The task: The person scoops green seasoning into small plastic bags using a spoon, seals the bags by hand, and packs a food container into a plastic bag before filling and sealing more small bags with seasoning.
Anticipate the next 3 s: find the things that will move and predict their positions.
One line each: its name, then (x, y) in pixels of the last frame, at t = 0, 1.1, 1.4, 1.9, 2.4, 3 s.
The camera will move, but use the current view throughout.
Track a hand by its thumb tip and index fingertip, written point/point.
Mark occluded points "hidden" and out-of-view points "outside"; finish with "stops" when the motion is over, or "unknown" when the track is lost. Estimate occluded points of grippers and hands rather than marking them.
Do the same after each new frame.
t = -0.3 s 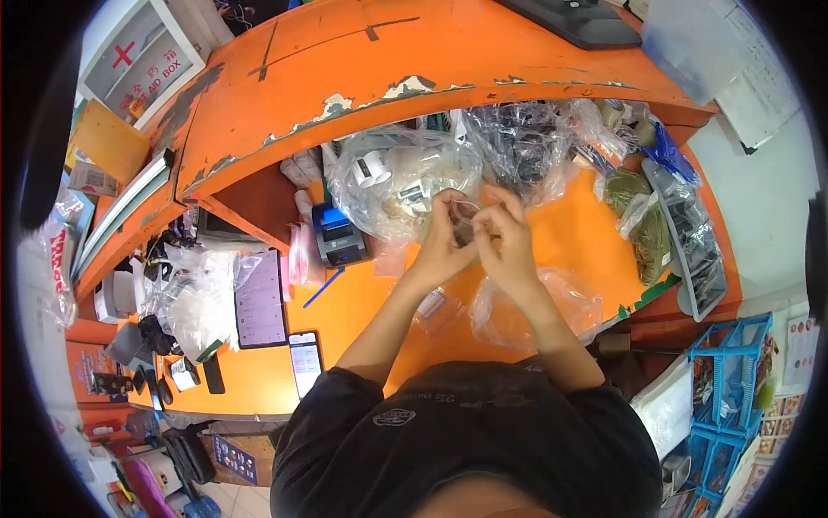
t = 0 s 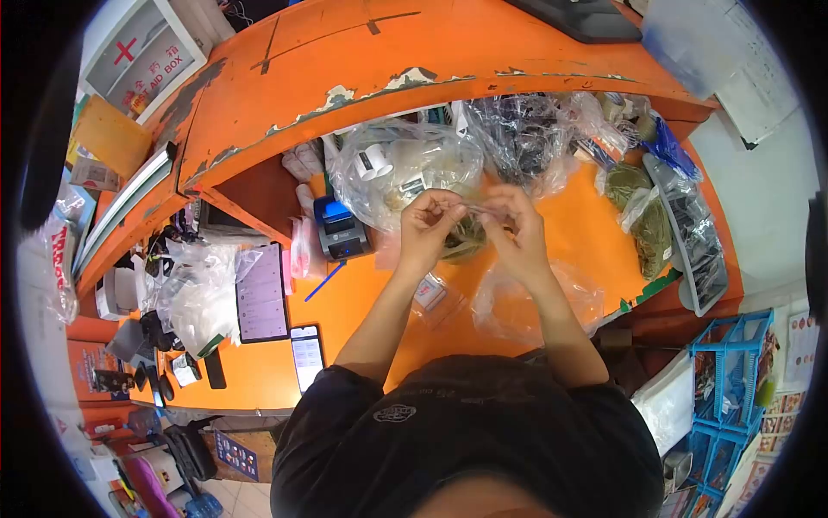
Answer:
small clear bag of green seasoning: (471, 220) (488, 272) (475, 269) (527, 263) hidden hidden
left hand: (462, 209)/(460, 202) (486, 254)/(486, 253) (462, 243)/(462, 248) (461, 238)/(462, 226) (435, 248)/(441, 239) (630, 343)/(641, 320)
right hand: (487, 215)/(486, 208) (497, 267)/(499, 264) (497, 274)/(498, 277) (553, 262)/(561, 250) unknown

